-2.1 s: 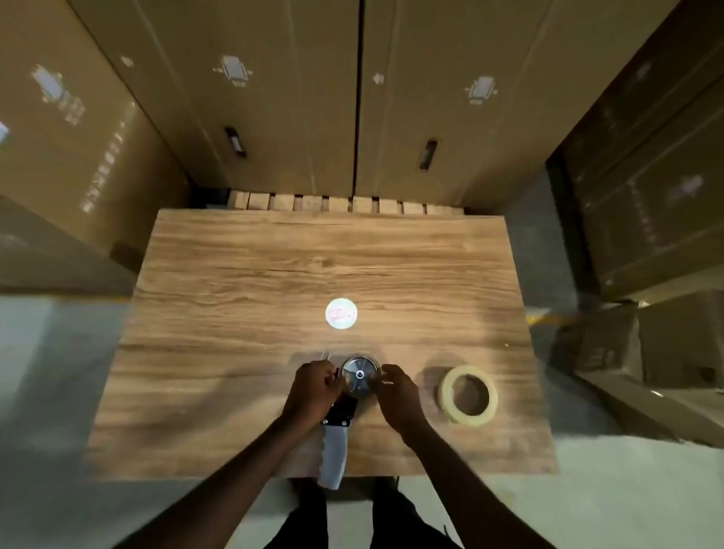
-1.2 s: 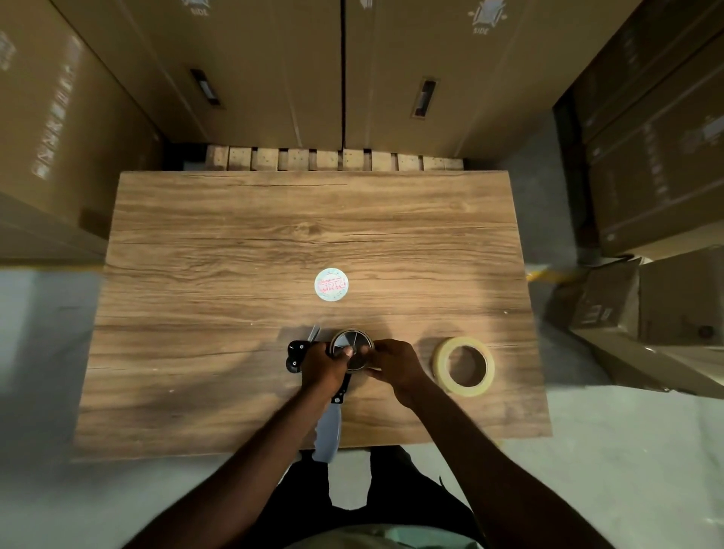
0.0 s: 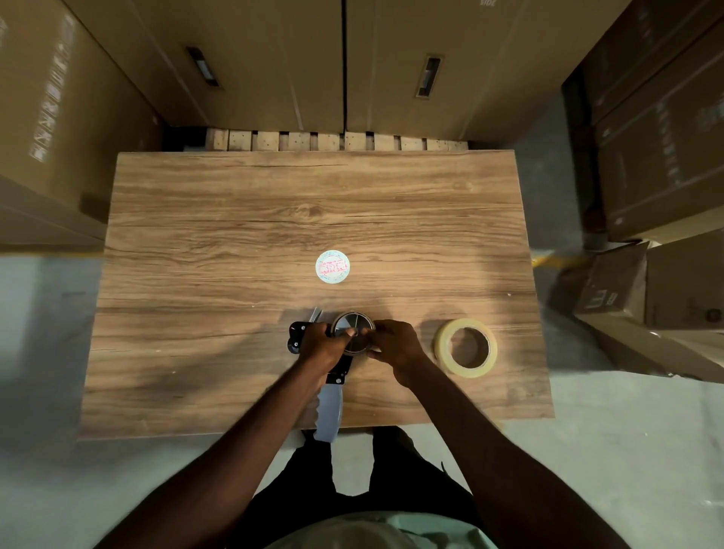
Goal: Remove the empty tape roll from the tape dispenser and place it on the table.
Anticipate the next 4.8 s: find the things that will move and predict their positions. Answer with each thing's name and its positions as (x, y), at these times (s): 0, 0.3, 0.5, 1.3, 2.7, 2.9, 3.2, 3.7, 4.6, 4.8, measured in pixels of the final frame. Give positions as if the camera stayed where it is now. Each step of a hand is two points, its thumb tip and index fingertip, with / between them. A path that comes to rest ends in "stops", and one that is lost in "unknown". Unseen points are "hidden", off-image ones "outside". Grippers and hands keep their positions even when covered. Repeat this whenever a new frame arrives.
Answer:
empty cardboard tape core: (353, 332) (357, 333) (359, 333) (354, 329) (346, 330) (349, 332) (352, 335) (352, 338) (419, 267) (442, 258)
left hand: (354, 328)/(346, 334) (357, 329)/(347, 336) (357, 330)/(349, 335) (351, 329)/(345, 335) (344, 322)/(337, 331) (353, 332)/(339, 341) (357, 333)/(338, 350) (358, 333)/(336, 346) (409, 256)/(404, 274) (434, 242)/(429, 262)
right hand: (364, 338)/(366, 344) (368, 339)/(362, 335) (368, 339)/(364, 336) (369, 323)/(363, 329) (362, 321)/(363, 331) (364, 326)/(365, 336) (368, 331)/(365, 337) (373, 331)/(368, 338) (425, 273)/(432, 268) (452, 253)/(452, 255)

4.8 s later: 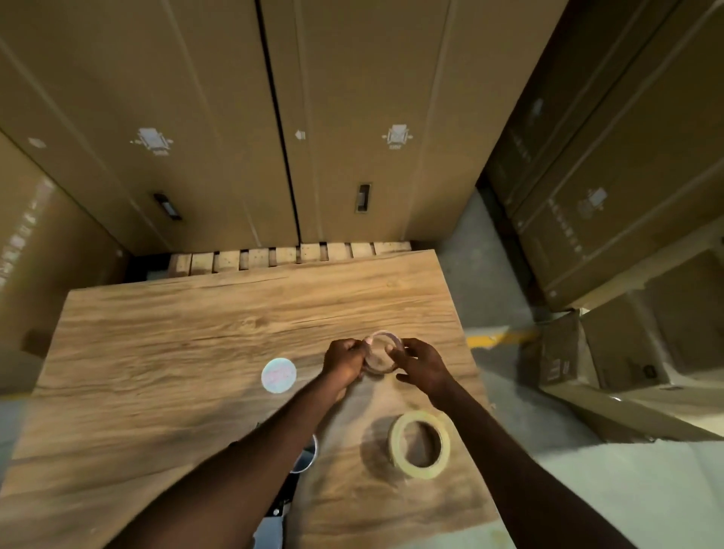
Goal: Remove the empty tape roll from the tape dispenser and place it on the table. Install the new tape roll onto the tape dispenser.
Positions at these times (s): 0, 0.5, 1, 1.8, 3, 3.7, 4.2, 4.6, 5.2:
tape dispenser with gray handle: (285, 490) (285, 490) (285, 490) (268, 491) (265, 499) (270, 496) (267, 498) stops
full yellowish tape roll: (419, 444) (419, 444) (420, 443) (338, 430) (292, 450) stops
left hand: (371, 338)/(370, 358) (368, 361)/(366, 373) (337, 496)/(338, 506) (252, 440)/(260, 450) (276, 447)/(276, 450) (272, 446)/(274, 439) (275, 445)/(271, 453) (279, 448)/(268, 464) (263, 460)/(260, 465)
right hand: (387, 347)/(390, 349) (429, 381)/(432, 377) (427, 452)/(438, 447) (358, 438)/(360, 448) (320, 440)/(313, 442) (325, 442)/(322, 438) (323, 434)/(322, 436) (324, 441)/(323, 443) (321, 435)/(323, 442)

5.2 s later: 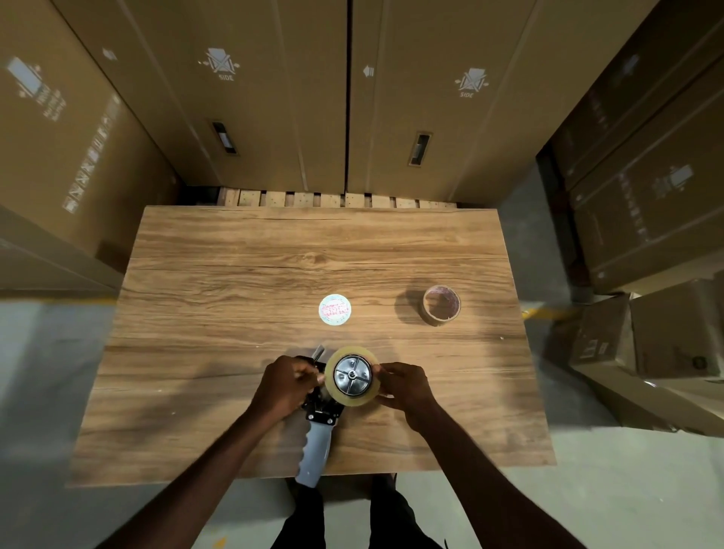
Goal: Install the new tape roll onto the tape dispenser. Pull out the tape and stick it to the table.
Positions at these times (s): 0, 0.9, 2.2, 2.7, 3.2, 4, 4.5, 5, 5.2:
tape dispenser with gray handle: (324, 408) (325, 408) (326, 406) (329, 405) (337, 402) (351, 399) (359, 400) (382, 399) (387, 396)
full yellowish tape roll: (352, 375) (352, 375) (353, 373) (353, 371) (353, 366) (367, 363) (370, 364) (380, 392) (385, 389)
left hand: (322, 379)/(320, 383) (325, 410)/(312, 405) (321, 398)/(319, 403) (322, 398)/(316, 403) (319, 397)/(313, 403) (306, 410)/(305, 413) (311, 414)/(308, 419) (361, 377)/(359, 371) (373, 372)/(370, 365)
right hand: (373, 367)/(373, 374) (354, 428)/(359, 434) (295, 453)/(300, 450) (306, 437)/(305, 438) (323, 439)/(325, 437) (337, 434)/(351, 436) (370, 442)/(373, 441) (381, 417)/(375, 438) (387, 413)/(385, 439)

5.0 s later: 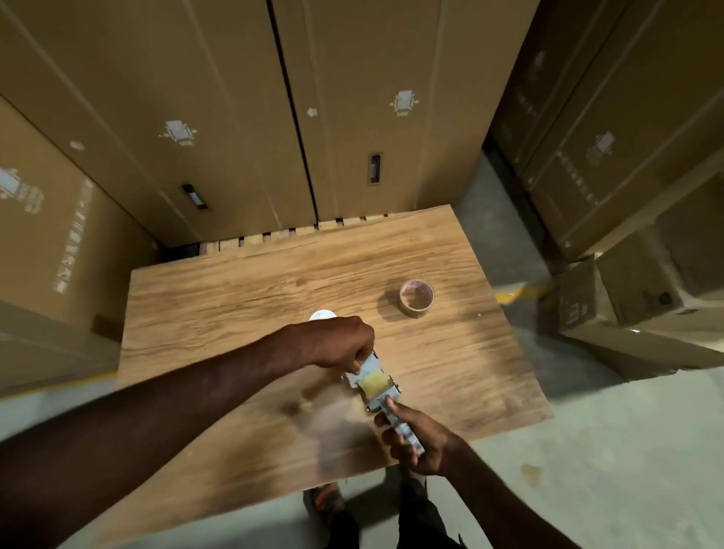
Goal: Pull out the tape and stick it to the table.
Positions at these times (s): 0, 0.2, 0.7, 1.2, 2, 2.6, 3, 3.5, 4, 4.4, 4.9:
tape dispenser with gray handle: (377, 388) (381, 384) (384, 379) (387, 376) (385, 374) (386, 377) (385, 378) (376, 377) (368, 379) (376, 374) (384, 369)
full yellowish tape roll: (374, 383) (378, 379) (382, 372) (384, 371) (384, 370) (384, 373) (381, 375) (377, 378) (371, 359) (393, 334) (405, 322)
left hand: (351, 369)/(348, 364) (361, 362)/(357, 357) (365, 347)/(367, 349) (359, 345)/(368, 355) (369, 351)/(362, 348) (372, 352)/(364, 352) (372, 358)/(363, 356) (357, 348)/(349, 351) (350, 356)/(339, 368) (338, 366)/(332, 369) (329, 368)/(334, 364)
right hand: (379, 404)/(378, 425) (384, 399)/(387, 423) (385, 398)/(395, 405) (389, 389)/(391, 403) (387, 384)/(389, 400) (386, 378)/(393, 408) (388, 370)/(393, 412) (378, 386)/(381, 408) (371, 394)/(373, 416) (370, 405)/(380, 398) (376, 406)/(400, 375)

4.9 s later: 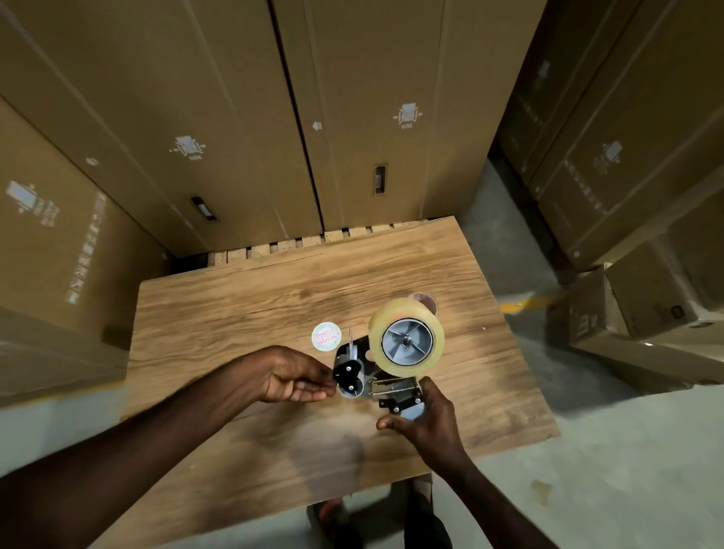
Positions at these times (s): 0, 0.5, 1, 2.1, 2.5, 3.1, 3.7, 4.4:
tape dispenser with gray handle: (385, 385) (383, 380) (385, 384) (397, 378) (377, 406) (373, 409) (374, 409) (380, 432)
full yellowish tape roll: (406, 337) (403, 332) (403, 337) (411, 334) (379, 365) (374, 368) (371, 371) (368, 403)
left hand: (329, 384)/(333, 380) (328, 381)/(330, 384) (329, 385)/(329, 384) (312, 362)/(308, 362) (324, 395)/(310, 395) (325, 389)/(293, 384) (319, 385)/(268, 352) (321, 388)/(269, 353)
right hand: (376, 423)/(401, 392) (375, 419)/(394, 384) (379, 422)/(395, 397) (394, 418)/(412, 391) (383, 436)/(412, 414) (374, 440)/(408, 415) (388, 432)/(408, 424) (401, 449)/(402, 448)

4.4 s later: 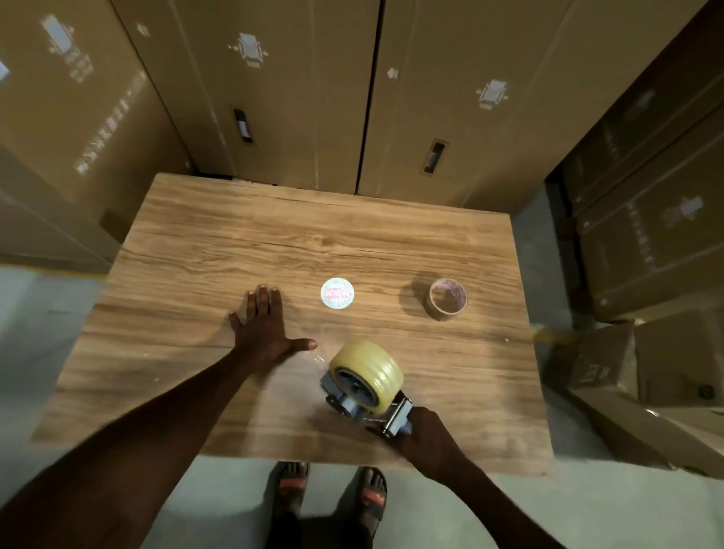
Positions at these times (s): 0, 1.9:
tape dispenser with gray handle: (369, 410) (483, 525)
full yellowish tape roll: (365, 376) (513, 477)
right hand: (388, 435)/(387, 435) outside

